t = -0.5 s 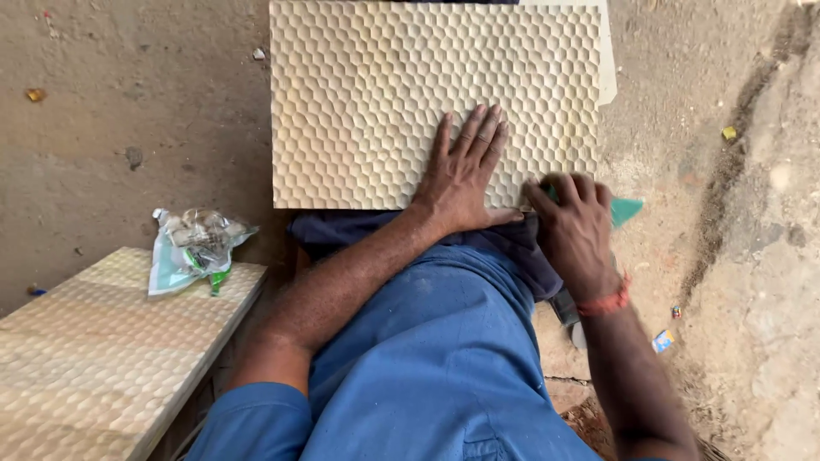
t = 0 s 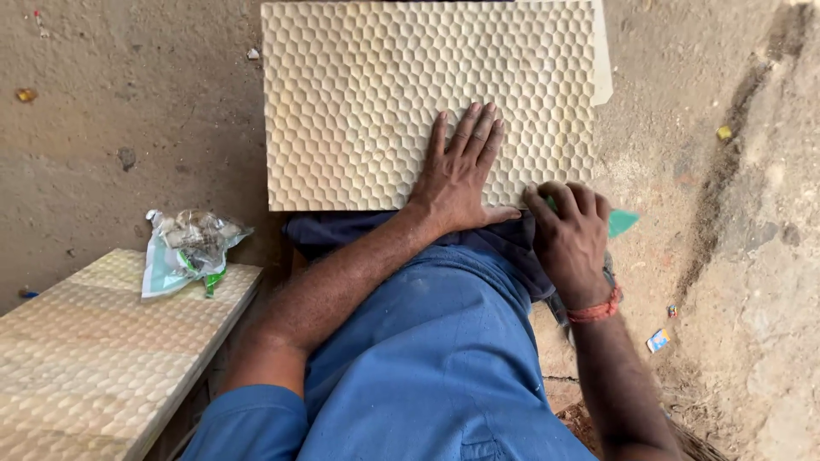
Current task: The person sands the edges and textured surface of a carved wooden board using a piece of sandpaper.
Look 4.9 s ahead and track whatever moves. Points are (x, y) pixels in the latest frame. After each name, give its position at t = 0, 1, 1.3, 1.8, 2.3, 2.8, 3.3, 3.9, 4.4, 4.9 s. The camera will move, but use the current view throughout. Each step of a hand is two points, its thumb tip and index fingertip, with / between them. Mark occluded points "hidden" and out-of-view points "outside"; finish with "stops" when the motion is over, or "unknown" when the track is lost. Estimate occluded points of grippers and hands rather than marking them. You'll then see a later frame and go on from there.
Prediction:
green piece of sandpaper: (614, 220) (616, 211) (615, 210) (623, 231) (617, 210) (625, 204) (632, 213) stops
right hand: (529, 214)/(526, 189) (530, 211)/(528, 191) (537, 209)/(526, 191) (544, 224)/(531, 200) (533, 207)/(527, 190) (547, 196)/(538, 174) (552, 210)/(537, 188) (548, 208)/(540, 184) (552, 212)/(537, 186) (554, 212)/(538, 189)

